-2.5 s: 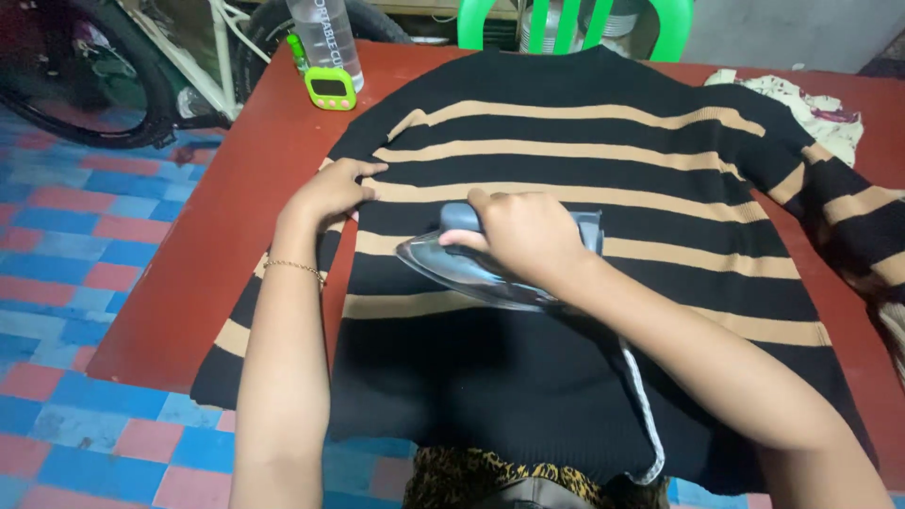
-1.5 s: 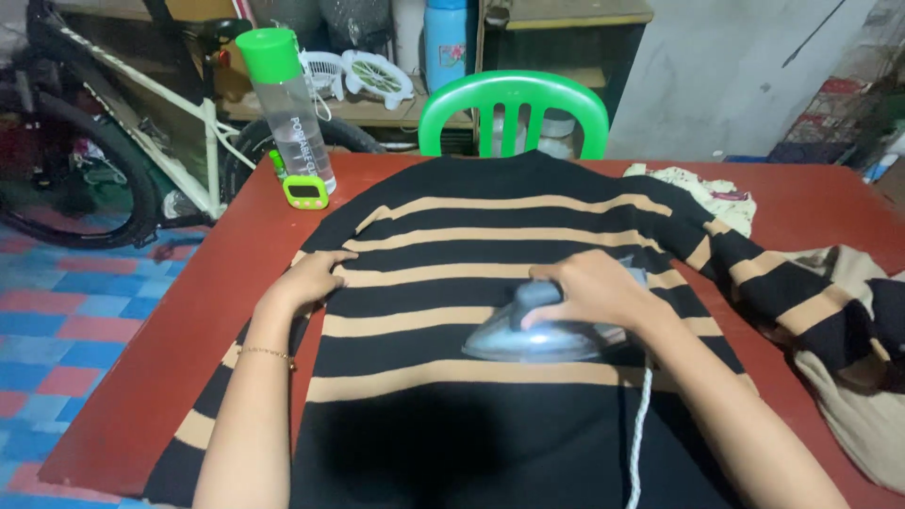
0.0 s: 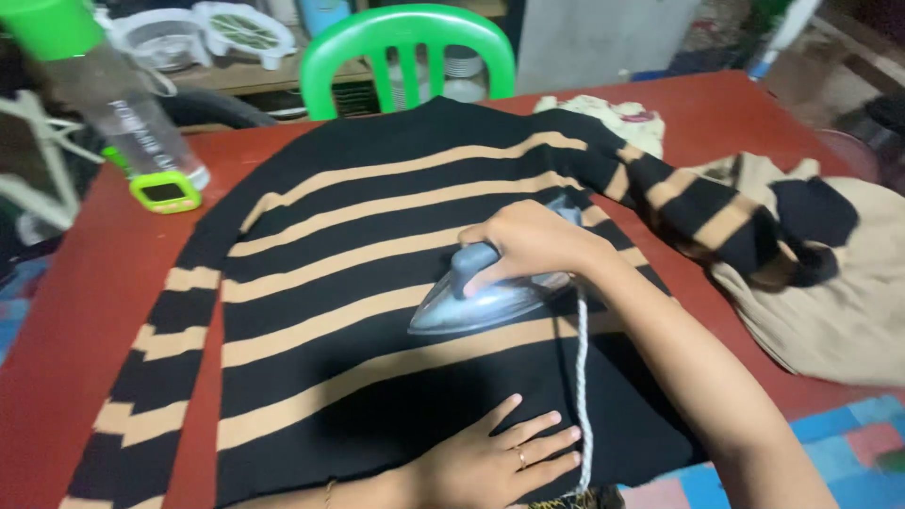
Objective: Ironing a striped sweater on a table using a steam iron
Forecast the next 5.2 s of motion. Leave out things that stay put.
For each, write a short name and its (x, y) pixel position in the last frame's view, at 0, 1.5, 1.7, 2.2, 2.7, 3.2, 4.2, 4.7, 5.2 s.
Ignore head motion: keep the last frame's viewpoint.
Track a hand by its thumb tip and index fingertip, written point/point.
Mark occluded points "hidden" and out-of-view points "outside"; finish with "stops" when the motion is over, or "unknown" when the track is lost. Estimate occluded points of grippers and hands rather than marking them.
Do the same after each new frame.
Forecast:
blue-grey steam iron: (492, 287) (481, 307) (473, 280) (460, 268) (438, 291) (423, 294) (399, 283) (356, 340) (357, 290)
right hand: (461, 293)/(486, 254) (449, 307)/(486, 266) (428, 277)/(456, 245) (408, 259)/(445, 229) (395, 294)/(430, 255) (373, 296)/(407, 261) (340, 285)/(383, 255) (302, 362)/(337, 311) (289, 283)/(332, 251)

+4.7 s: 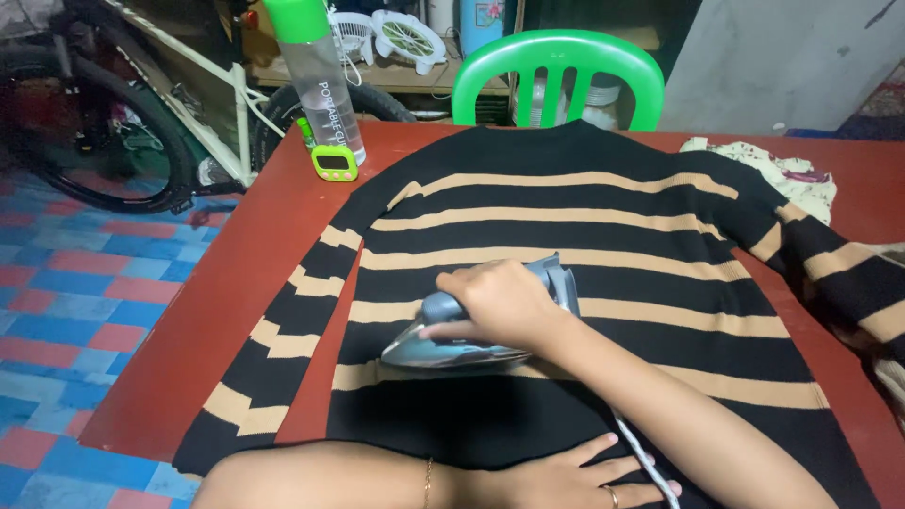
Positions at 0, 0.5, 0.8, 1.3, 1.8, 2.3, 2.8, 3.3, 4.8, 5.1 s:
blue-grey steam iron: (474, 329) (478, 285) (483, 267) (485, 295) (596, 314) (586, 322) (631, 327) (611, 364) (652, 315) (551, 414)
left hand: outside/(665, 508) outside outside outside (607, 394)/(607, 374) (465, 258)/(449, 209) (429, 243)/(424, 219) stops
right hand: (425, 335)/(461, 298) (423, 263)/(463, 244) (427, 237)/(468, 224) (431, 276)/(469, 256) (535, 296)/(574, 270) (542, 308)/(572, 275) (590, 310)/(623, 285) (577, 367)/(596, 331) (605, 285)/(640, 264) (518, 412)/(533, 359)

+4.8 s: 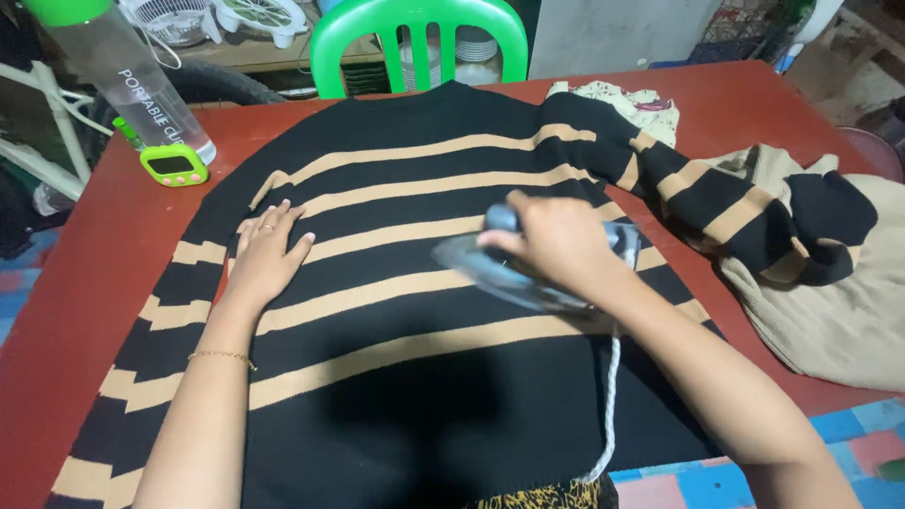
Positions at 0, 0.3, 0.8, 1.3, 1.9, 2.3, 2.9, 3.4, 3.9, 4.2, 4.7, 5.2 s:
blue-grey steam iron: (534, 266) (460, 382) (521, 269) (443, 349) (493, 297) (473, 303) (547, 263) (538, 261) (538, 261) (538, 262) (572, 244) (559, 221)
left hand: (312, 236)/(305, 210) (311, 237)/(303, 212) (310, 239)/(303, 212) (312, 241)/(304, 214) (311, 241)/(304, 215) (311, 242)/(303, 215) (308, 242)/(300, 215) (309, 243)/(304, 214) (309, 243)/(302, 214) (308, 243)/(301, 215) (331, 249)/(317, 218) (329, 250)/(316, 220)
right hand: (485, 246)/(515, 219) (419, 393)/(426, 336) (474, 258)/(503, 229) (399, 363)/(417, 313) (445, 295)/(471, 254) (432, 298)/(452, 258) (553, 207)/(551, 187) (590, 170)/(601, 178) (632, 178)/(609, 186) (532, 185)/(549, 194) (559, 206)/(576, 188) (536, 187)/(545, 158)

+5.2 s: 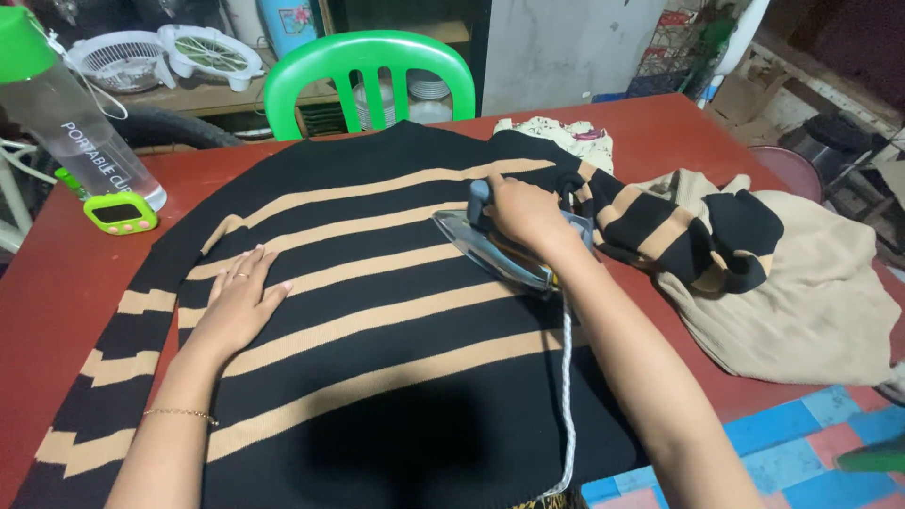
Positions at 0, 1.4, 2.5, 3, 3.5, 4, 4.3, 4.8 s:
blue-grey steam iron: (512, 243) (478, 269) (474, 261) (394, 376) (448, 331) (439, 290) (446, 342) (423, 309)
left hand: (288, 285)/(274, 256) (187, 286)/(171, 287) (203, 299)/(200, 282) (207, 295)/(206, 279) stops
right hand: (487, 212)/(494, 185) (445, 263)/(458, 236) (430, 251)/(455, 226) (351, 393)/(351, 349) (413, 349)/(413, 306) (393, 289)/(414, 250) (415, 361)/(402, 320) (386, 314)/(402, 279)

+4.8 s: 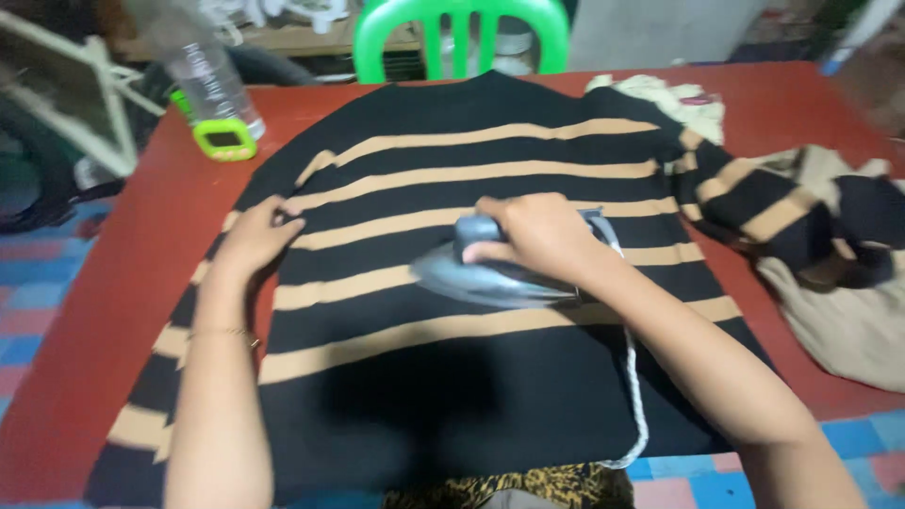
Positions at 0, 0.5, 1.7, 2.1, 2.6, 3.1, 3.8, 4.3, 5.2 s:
blue-grey steam iron: (502, 266) (522, 254) (555, 267) (538, 247) (539, 246) (544, 255) (530, 216) (513, 184) (487, 191)
right hand: (471, 264)/(488, 232) (488, 255)/(511, 224) (531, 272)/(531, 238) (512, 244)/(520, 211) (514, 240)/(524, 206) (517, 255)/(524, 220) (493, 198)/(517, 169) (476, 144)/(508, 131) (457, 178)/(478, 157)

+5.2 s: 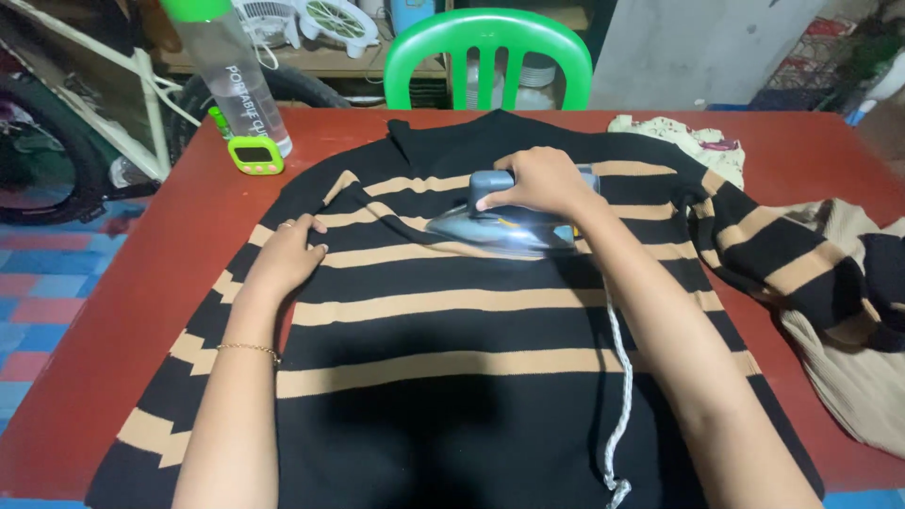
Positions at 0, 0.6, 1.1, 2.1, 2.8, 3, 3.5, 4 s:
blue-grey steam iron: (509, 219) (514, 210) (535, 217) (488, 220) (450, 222) (441, 204) (433, 227) (415, 284)
black and tan striped sweater: (502, 294) (508, 294) (493, 275) (495, 285) stops
left hand: (323, 249)/(322, 232) (426, 170)/(429, 160) (478, 160)/(475, 145) (383, 231)/(363, 201) (357, 229)/(345, 203) (350, 230)/(342, 207) (319, 235)/(345, 213) (342, 234)/(351, 212)
right hand: (480, 204)/(503, 185) (487, 206)/(502, 177) (518, 211)/(528, 184) (455, 215)/(475, 189) (417, 215)/(437, 193) (404, 187)/(428, 160) (392, 220)/(418, 195) (384, 289)/(406, 257)

